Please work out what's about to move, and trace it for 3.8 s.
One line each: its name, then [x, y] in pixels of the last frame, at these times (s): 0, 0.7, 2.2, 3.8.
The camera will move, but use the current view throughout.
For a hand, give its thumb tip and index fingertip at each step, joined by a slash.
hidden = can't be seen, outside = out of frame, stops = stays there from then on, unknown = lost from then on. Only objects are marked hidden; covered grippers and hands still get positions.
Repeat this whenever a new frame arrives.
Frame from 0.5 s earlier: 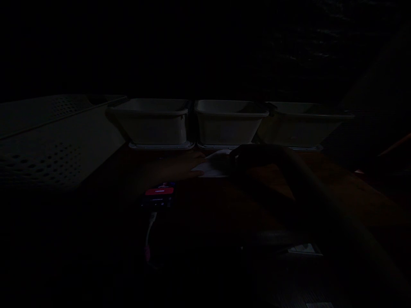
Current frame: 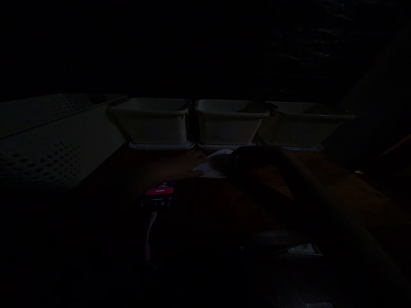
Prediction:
left hand: [203, 172]/[214, 161] [202, 172]/[212, 162] [205, 168]/[211, 164] [200, 160]/[207, 161]
right hand: [238, 167]/[230, 170] [238, 166]/[231, 169] [219, 156]/[218, 158] [236, 148]/[235, 147]

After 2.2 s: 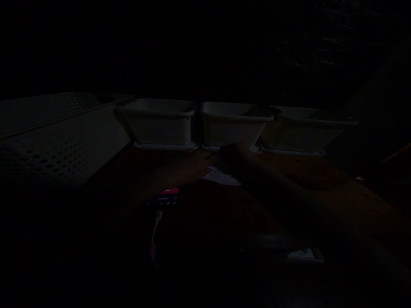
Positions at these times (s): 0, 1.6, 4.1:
left hand: [209, 169]/[215, 165] [204, 161]/[211, 163] [208, 171]/[213, 165]
right hand: [222, 158]/[221, 159] [240, 151]/[238, 149] [231, 157]/[228, 160]

